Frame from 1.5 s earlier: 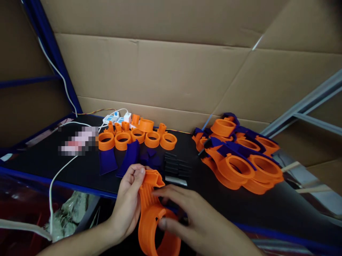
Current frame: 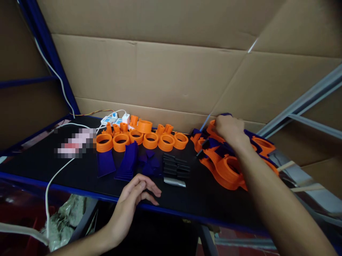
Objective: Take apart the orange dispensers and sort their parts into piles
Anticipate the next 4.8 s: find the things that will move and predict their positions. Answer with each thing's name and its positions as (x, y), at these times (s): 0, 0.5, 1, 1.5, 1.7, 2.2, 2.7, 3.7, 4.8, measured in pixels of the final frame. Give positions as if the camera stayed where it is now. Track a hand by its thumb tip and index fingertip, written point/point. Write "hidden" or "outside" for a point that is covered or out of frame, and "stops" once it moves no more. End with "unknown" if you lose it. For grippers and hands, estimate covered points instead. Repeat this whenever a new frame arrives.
orange tape dispenser: (216, 129) (153, 166) (147, 219) (140, 219) (139, 217) (144, 229) (140, 219) (139, 217) (147, 224)
long curved blue cover: hidden (162, 148) (157, 167) (152, 187) (164, 182) (111, 155) (115, 156) (128, 159) (128, 159)
small blue side cap: hidden (139, 132) (139, 181) (132, 184) (111, 194) (133, 216) (126, 191) (168, 141) hidden
serrated metal blade: hidden hidden hidden hidden hidden (123, 197) (115, 180) (124, 165) (171, 181)
black plastic blade holder: hidden hidden hidden hidden hidden hidden hidden (127, 170) (144, 179)
left hand: (144, 179)/(154, 186) (128, 175)/(140, 158) (139, 183)/(141, 169) (130, 187)/(141, 172) (110, 196)/(124, 167) (126, 219)/(142, 184) (113, 185)/(130, 169) (128, 167)/(137, 174) (148, 180)/(149, 176)
right hand: (210, 121)/(216, 126) (168, 195)/(160, 198) (154, 192)/(148, 180) (160, 183)/(154, 182) (164, 160)/(159, 163) (112, 137)/(115, 140) unknown

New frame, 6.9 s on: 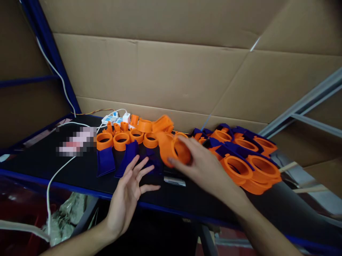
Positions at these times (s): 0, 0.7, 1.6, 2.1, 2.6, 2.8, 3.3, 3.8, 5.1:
orange tape dispenser: (174, 146) (169, 133) stops
orange tape dispenser: (235, 167) (229, 164) (182, 198) (157, 209) (159, 208) (156, 209) (145, 230) (135, 224) (135, 218)
long curved blue cover: hidden hidden (179, 168) (173, 172) (167, 176) (164, 177) (142, 167) (124, 160) (125, 158)
small blue side cap: hidden hidden (161, 165) (146, 173) (146, 171) (135, 175) (143, 223) (133, 185) (174, 140)
serrated metal blade: hidden hidden hidden hidden hidden hidden (136, 199) hidden (124, 167)
left hand: (131, 168)/(141, 156) (147, 178)/(160, 182) (151, 185)/(155, 165) (145, 178)/(144, 166) (144, 177)/(145, 165) (133, 180)/(138, 164) (130, 231)/(152, 189) (117, 182)/(140, 169) (130, 166)/(136, 173)
right hand: (168, 159)/(172, 139) (209, 141)/(209, 134) (181, 163)/(163, 155) (172, 186)/(154, 170) (170, 181)/(155, 166) (172, 160)/(164, 153) unknown

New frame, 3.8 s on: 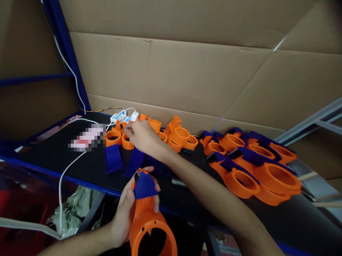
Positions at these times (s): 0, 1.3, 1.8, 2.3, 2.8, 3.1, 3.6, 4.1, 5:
orange tape dispenser: (151, 226) (149, 218) (152, 226) (158, 228) (158, 227) (162, 231) (164, 232) (170, 222) (131, 129)
small blue side cap: (145, 186) (189, 143) (156, 157) hidden hidden hidden hidden hidden hidden
serrated metal blade: hidden (135, 167) (148, 173) (160, 182) (178, 182) hidden hidden hidden hidden
black plastic blade holder: hidden (138, 171) (148, 178) (157, 187) (158, 183) (162, 187) (193, 157) hidden hidden
left hand: (130, 181)/(151, 169) (141, 166)/(146, 173) (153, 176)/(154, 175) (166, 188)/(162, 182) (165, 185)/(161, 181) (171, 191)/(166, 186) (172, 190)/(168, 188) (157, 176)/(159, 174) (160, 187)/(167, 193)
right hand: (129, 126)/(131, 133) (193, 155)/(184, 142) (159, 156)/(155, 154) (171, 184)/(167, 182) (188, 184)/(184, 185) (184, 191)/(177, 182) (199, 161)/(196, 157) (190, 185)/(182, 167) (126, 133)/(135, 121)

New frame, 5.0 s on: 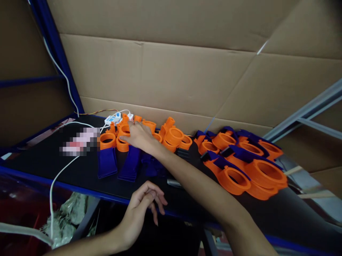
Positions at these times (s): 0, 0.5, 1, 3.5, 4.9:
orange tape dispenser: (265, 174) (265, 174) hidden (173, 229) (151, 232)
small blue side cap: hidden hidden hidden (150, 191) (187, 156)
left hand: (155, 188)/(162, 195) (156, 185)/(161, 193) (157, 186)/(162, 194) (141, 181)/(154, 181) (151, 182)/(150, 185)
right hand: (121, 135)/(130, 122) (210, 137)/(218, 133) unknown

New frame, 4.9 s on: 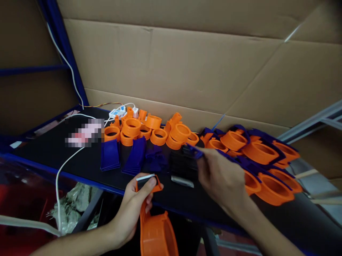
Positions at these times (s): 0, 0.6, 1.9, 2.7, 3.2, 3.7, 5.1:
orange tape dispenser: (156, 228) (153, 228) (163, 230) (165, 226) (210, 159) (204, 130) (197, 129)
small blue side cap: (197, 152) (159, 157) hidden hidden hidden hidden hidden
serrated metal blade: (145, 177) (157, 179) hidden (185, 180) hidden hidden hidden
black plastic blade holder: (146, 183) (157, 185) (165, 183) (191, 152) hidden hidden hidden
left hand: (156, 177)/(155, 180) (166, 187)/(161, 179) (176, 186)/(170, 180) (167, 176)/(165, 175) (153, 163)/(159, 156) (161, 174)/(170, 174) (164, 177)/(172, 180)
right hand: (191, 161)/(184, 156) (171, 160)/(160, 156) (176, 195)/(169, 180) (199, 162)/(193, 154) (201, 171)/(203, 145) (203, 135)/(198, 123) unknown

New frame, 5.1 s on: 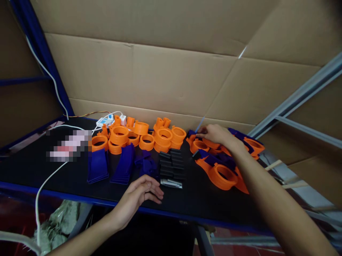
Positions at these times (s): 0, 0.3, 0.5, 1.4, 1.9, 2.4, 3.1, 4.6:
orange tape dispenser: (212, 141) (213, 140) (213, 140) (144, 197) (145, 219) (142, 219) (138, 213) (134, 220)
long curved blue cover: hidden hidden hidden (154, 185) (148, 167) (144, 152) (126, 156) (124, 156)
small blue side cap: hidden hidden hidden (136, 174) (136, 179) (123, 192) (118, 181) hidden
left hand: (151, 182)/(159, 184) (153, 183)/(160, 185) (153, 182)/(160, 185) (139, 183)/(146, 169) (135, 182)/(139, 168) (122, 191)/(133, 171) (110, 175)/(127, 164) (131, 164)/(139, 175)

